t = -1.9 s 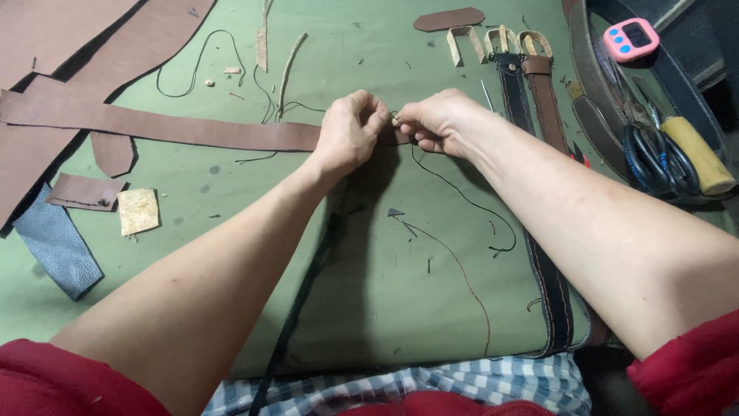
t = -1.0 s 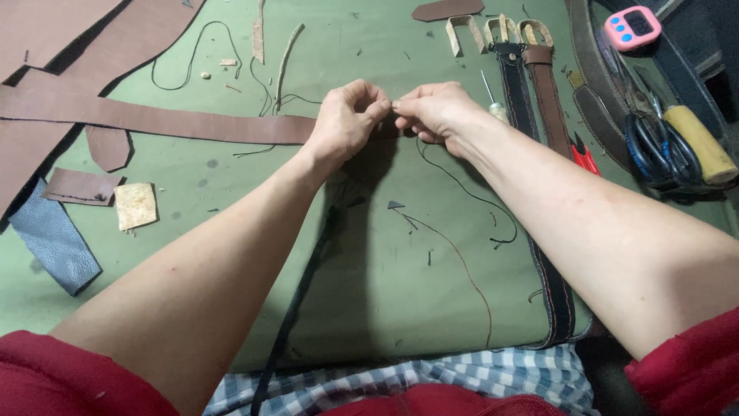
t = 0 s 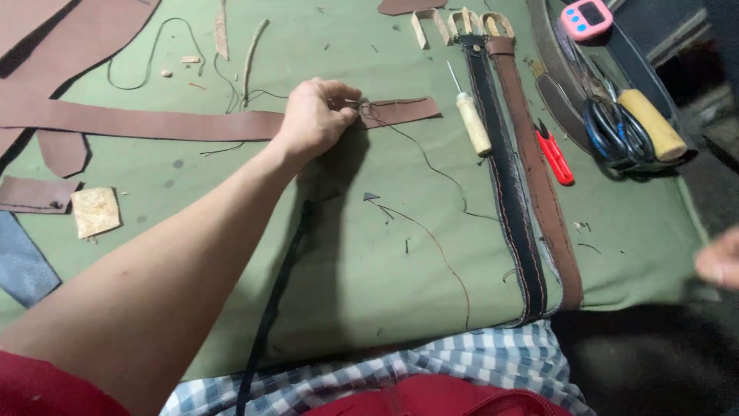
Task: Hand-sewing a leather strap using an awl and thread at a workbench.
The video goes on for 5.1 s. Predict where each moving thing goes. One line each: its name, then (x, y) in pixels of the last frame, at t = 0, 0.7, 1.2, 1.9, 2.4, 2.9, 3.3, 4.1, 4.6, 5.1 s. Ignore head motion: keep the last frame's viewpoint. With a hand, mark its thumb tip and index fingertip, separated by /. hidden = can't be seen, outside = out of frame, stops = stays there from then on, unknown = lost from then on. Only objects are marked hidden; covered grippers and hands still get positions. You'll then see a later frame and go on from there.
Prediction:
long brown leather strap: (214, 127) (210, 127) (186, 119) (257, 138) (228, 137) (228, 136) (222, 134) (224, 134) (276, 136) (259, 138)
left hand: (349, 112)/(361, 98) (333, 92)/(336, 98) (353, 100)/(351, 103) (349, 98)/(344, 107) (267, 90)/(294, 90) (365, 96)/(372, 98) (353, 98)/(354, 101) (345, 97)/(348, 101) (350, 74)/(360, 106) (332, 97)/(324, 107)
right hand: (692, 266)/(688, 259) (385, 109)/(386, 104) (380, 105)/(375, 101) stops

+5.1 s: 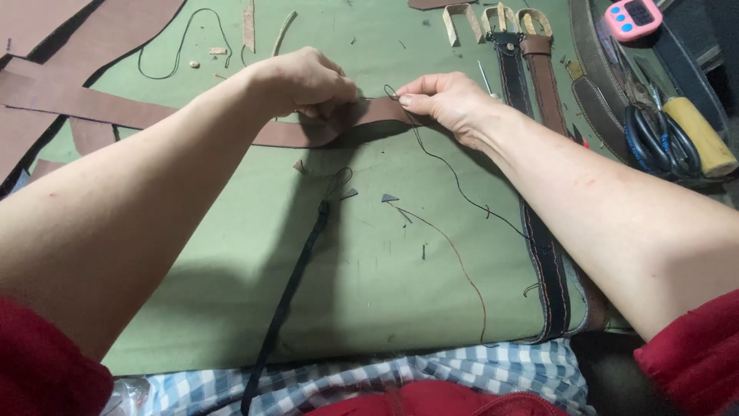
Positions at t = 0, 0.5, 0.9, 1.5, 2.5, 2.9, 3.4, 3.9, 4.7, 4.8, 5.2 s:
long brown leather strap: (277, 134) (255, 133) (261, 90) (225, 119) (239, 116) (227, 116) (202, 116) (223, 119) (199, 116) (226, 115) (229, 118)
black sewing thread: (439, 158) (438, 158) (438, 156) (428, 149) (444, 157) (422, 144) (365, 119) (300, 92) (372, 107) (380, 104) (381, 104)
left hand: (353, 96)/(344, 106) (363, 97)/(346, 101) (253, 95)/(205, 101) (258, 92)/(225, 46) (378, 101)/(379, 99) (349, 89)/(344, 93) (290, 91)/(288, 96) (170, 69)/(168, 74) (347, 99)/(341, 95) (360, 114)/(359, 104) (362, 120)/(354, 107)
right hand: (401, 103)/(398, 96) (399, 97)/(398, 94) (404, 101)/(397, 97) (429, 108)/(419, 83) (422, 104)/(407, 93) (423, 106)/(408, 92) (407, 115)/(405, 99) (410, 115)/(404, 99) (410, 113)/(406, 100) (409, 112)/(405, 99) (420, 122)/(416, 102)

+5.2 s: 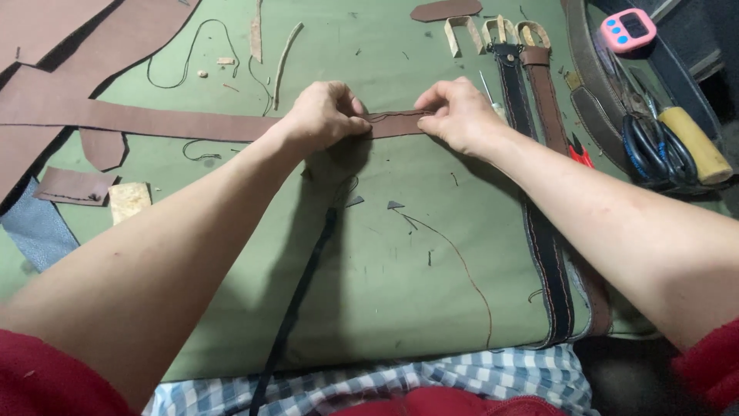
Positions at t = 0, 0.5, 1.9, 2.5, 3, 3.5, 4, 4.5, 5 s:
black sewing thread: (387, 114) (412, 114) (377, 118) (389, 115) (385, 114) (381, 114) (377, 114) (373, 115) (373, 104)
left hand: (367, 130)/(360, 117) (369, 128)/(358, 120) (360, 116)/(360, 119) (359, 121)/(360, 118) (351, 129)/(360, 113) (343, 129)/(353, 108) (350, 111)/(349, 116) (346, 112)/(341, 108) (350, 85)/(336, 104)
right hand: (424, 132)/(421, 112) (458, 113)/(459, 116) (410, 134)/(389, 119) outside/(425, 11) unknown

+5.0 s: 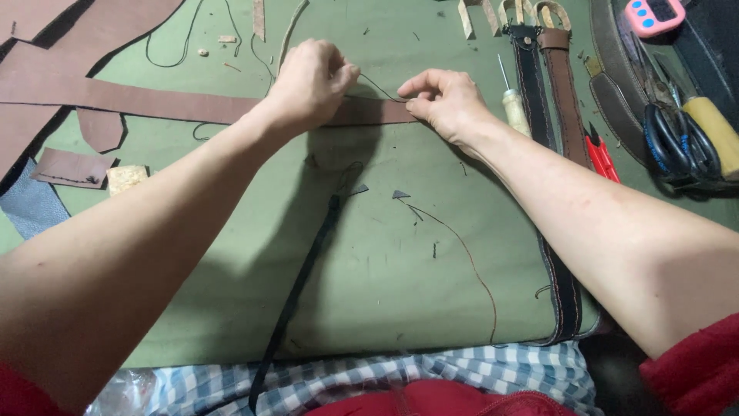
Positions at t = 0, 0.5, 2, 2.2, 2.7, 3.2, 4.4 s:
long brown leather strap: (231, 110) (163, 104) (247, 112) (218, 110) (245, 111) (243, 110) (281, 112)
black sewing thread: (376, 88) (374, 118) (329, 144) (325, 90) (412, 175) (407, 171) (405, 172)
left hand: (353, 67)/(338, 87) (345, 142)/(337, 150) (405, 174)/(413, 175) (397, 194)/(403, 194) (408, 108)/(383, 105) (373, 101)/(371, 107) (363, 86)/(354, 94)
right hand: (410, 108)/(402, 96) (411, 109)/(403, 97) (400, 115)/(411, 117) (396, 118)/(414, 125) (418, 100)/(420, 108) (409, 106)/(410, 97) (415, 110)/(412, 98)

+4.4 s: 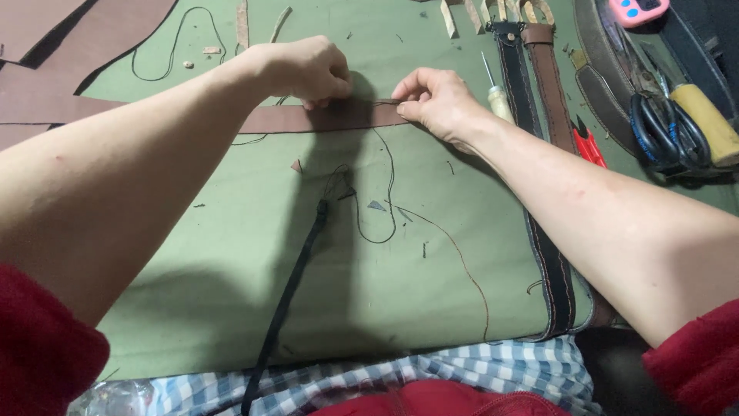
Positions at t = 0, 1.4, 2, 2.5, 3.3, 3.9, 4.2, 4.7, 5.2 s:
long brown leather strap: (266, 120) (255, 123) (243, 124) (229, 122) (226, 122) (215, 123) stops
black sewing thread: (393, 173) (391, 173) (387, 169) (387, 172) (386, 177) (385, 203) (391, 198) (401, 187) (401, 187)
wooden-handled awl: (498, 102) (498, 102) (498, 102) (498, 102) (498, 102) (498, 102) (498, 102) (498, 102) (478, 113)
left hand: (346, 90)/(337, 99) (322, 94)/(326, 94) (286, 68)/(288, 69) (368, 118)/(370, 111) (377, 99)/(372, 111) (374, 104)/(366, 105) stops
right hand: (399, 111)/(396, 100) (398, 110)/(391, 99) (393, 108)/(392, 102) (394, 108)/(395, 103) (394, 107)/(396, 104) (364, 144)/(392, 146) (401, 139)/(406, 154) (466, 107)/(466, 109) (478, 93)/(481, 104)

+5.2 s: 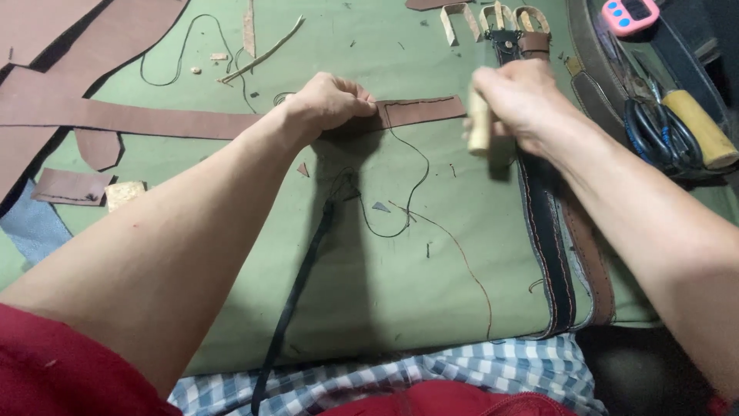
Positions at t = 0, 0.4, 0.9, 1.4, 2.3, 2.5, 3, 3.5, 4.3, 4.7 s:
wooden-handled awl: (480, 116) (416, 143) (412, 143) (409, 128) (396, 138) (398, 137) (417, 140) (401, 115) (426, 125) (420, 139)
right hand: (480, 97)/(484, 107) (410, 129)/(411, 134) (403, 125)/(408, 134) (402, 115)/(392, 125) (387, 120)/(383, 132) (386, 118)/(381, 129) (390, 120)/(388, 112) (407, 126)/(395, 97) (394, 117)/(386, 96) (393, 122)/(386, 107)

